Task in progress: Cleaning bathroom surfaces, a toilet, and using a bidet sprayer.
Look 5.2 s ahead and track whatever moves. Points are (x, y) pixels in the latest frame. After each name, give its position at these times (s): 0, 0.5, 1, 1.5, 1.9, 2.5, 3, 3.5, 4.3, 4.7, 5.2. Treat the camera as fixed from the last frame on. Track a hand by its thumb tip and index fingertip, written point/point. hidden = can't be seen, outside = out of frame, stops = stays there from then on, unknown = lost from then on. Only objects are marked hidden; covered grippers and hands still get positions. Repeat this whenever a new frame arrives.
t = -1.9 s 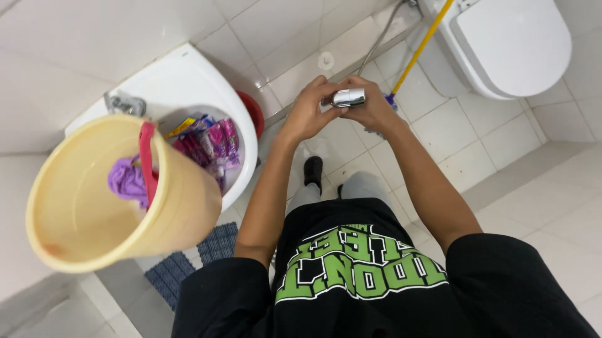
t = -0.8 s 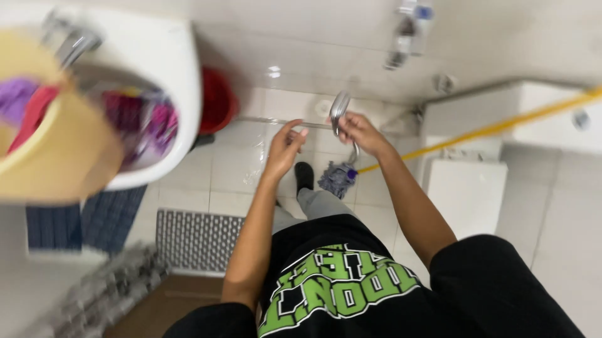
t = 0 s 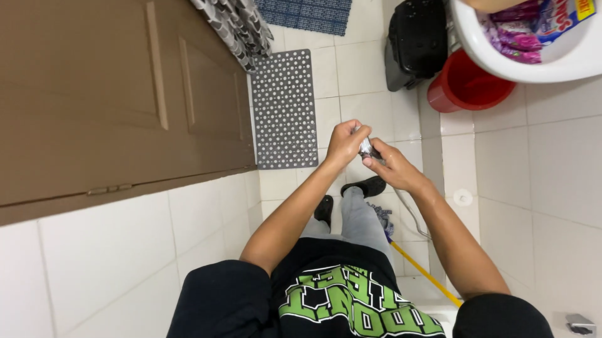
chrome bidet sprayer with hose: (366, 147) (364, 140) (375, 128) (374, 126) (354, 109) (355, 97) (359, 108) (357, 119) (329, 116) (315, 135) (340, 139)
left hand: (368, 127)/(365, 137) (369, 137)/(367, 142) (381, 130)/(378, 138) (380, 126)/(377, 133) (359, 111)/(358, 113) (358, 100)/(356, 103) (364, 106)/(358, 114) (362, 117)/(355, 126) (335, 116)/(336, 119) (321, 134)/(323, 136) (345, 137)/(345, 136)
right hand: (363, 161)/(367, 153) (352, 162)/(360, 148) (364, 152)/(372, 133) (365, 148)/(374, 130) (345, 130)/(352, 116) (345, 118)/(355, 102) (352, 129)/(357, 115) (350, 139)/(352, 130) (331, 139)/(332, 118) (324, 157)/(319, 135) (344, 161)/(342, 141)

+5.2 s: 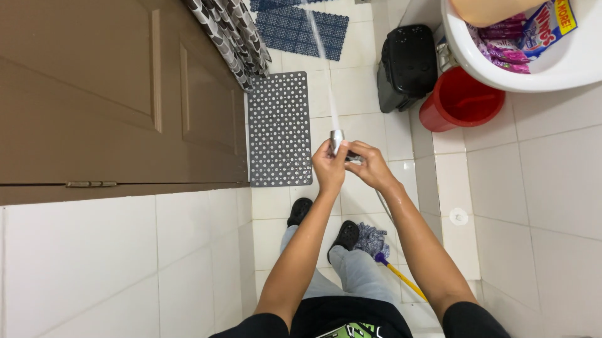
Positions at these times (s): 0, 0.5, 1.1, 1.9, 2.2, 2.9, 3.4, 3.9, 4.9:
chrome bidet sprayer with hose: (338, 144) (352, 133) (343, 139) (359, 122) (392, 89) (378, 101) (370, 131) (373, 163) (391, 129)
left hand: (343, 141)/(343, 141) (363, 131)/(361, 136) (351, 138)/(347, 136) (360, 100)/(370, 109) (399, 82)/(401, 97) (385, 89)/(390, 100) (377, 123)/(379, 137) (381, 157)/(379, 171) (398, 123)/(394, 140)
right hand: (342, 167)/(340, 147) (356, 157)/(357, 138) (344, 158)/(347, 139) (352, 142)/(355, 122) (379, 120)/(385, 96) (370, 124)/(374, 106) (364, 151)/(364, 143) (365, 182)/(366, 169) (376, 143)/(378, 137)

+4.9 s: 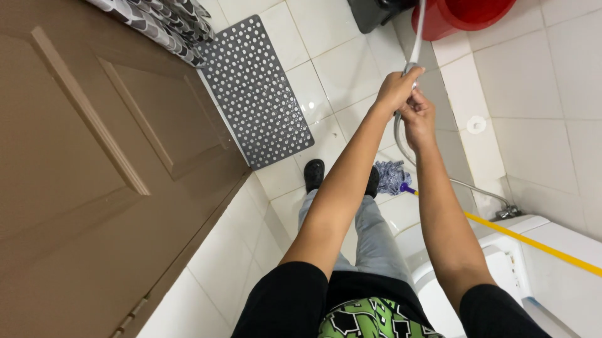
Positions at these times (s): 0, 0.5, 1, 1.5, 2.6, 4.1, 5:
chrome bidet sprayer with hose: (411, 77) (403, 79) (454, 138) (518, 172) (433, 152) outside outside
left hand: (420, 68)/(417, 88) (413, 74)/(410, 93) (462, 134)/(448, 149) (540, 175)/(513, 184) (448, 148)/(433, 163) (516, 251)/(507, 244) (557, 238)/(556, 217)
right hand: (398, 101)/(397, 91) (390, 104)/(390, 92) (446, 156)/(444, 144) (517, 187)/(500, 170) (445, 163)/(425, 155) outside outside

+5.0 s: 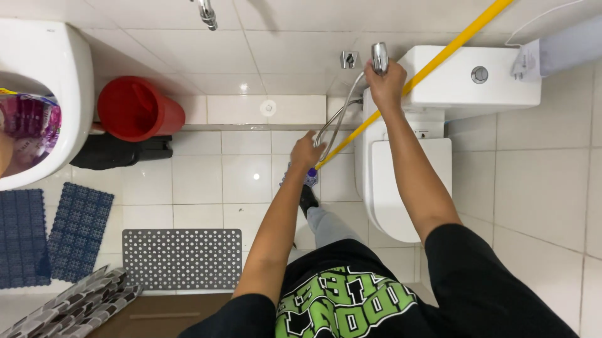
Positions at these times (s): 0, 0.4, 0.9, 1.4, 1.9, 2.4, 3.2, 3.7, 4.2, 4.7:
chrome bidet sprayer with hose: (379, 60) (402, 45) (511, 58) (408, 107) (393, 77) (398, 84) (368, 67) (359, 70) (364, 62) (376, 61)
left hand: (326, 145)/(316, 132) (310, 154)/(297, 146) (351, 57)/(343, 63) (362, 34)/(361, 41) (370, 48)/(366, 56) (360, 52)/(362, 43) (345, 62)/(348, 57) (341, 66)/(346, 56) (342, 63)/(344, 64) (340, 67)/(336, 76)
right hand: (367, 65)/(368, 66) (385, 45)/(387, 37) (495, 52)/(511, 37) (393, 104)/(395, 98) (385, 74)/(390, 70) (389, 80)/(393, 75) (361, 68)/(366, 63) (352, 73)/(356, 63) (354, 59)/(358, 65) (367, 61)/(373, 61)

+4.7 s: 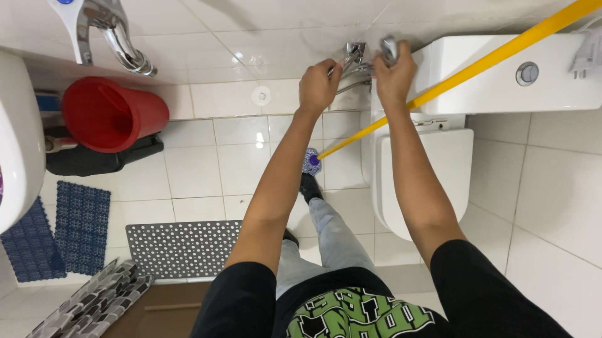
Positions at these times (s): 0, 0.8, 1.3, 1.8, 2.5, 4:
chrome bidet sprayer with hose: (388, 52) (410, 50) (382, 42) (364, 46) (372, 44) (305, 136)
left hand: (342, 63)/(337, 74) (346, 68)/(343, 74) (322, 72)/(327, 83) (316, 73)/(321, 77) (307, 67)/(284, 66) (215, 291)/(211, 292)
right hand: (378, 52)/(385, 52) (396, 36)/(408, 41) (367, 32)/(383, 34) (355, 36)/(369, 41) (362, 47)/(370, 56) (230, 213)/(222, 184)

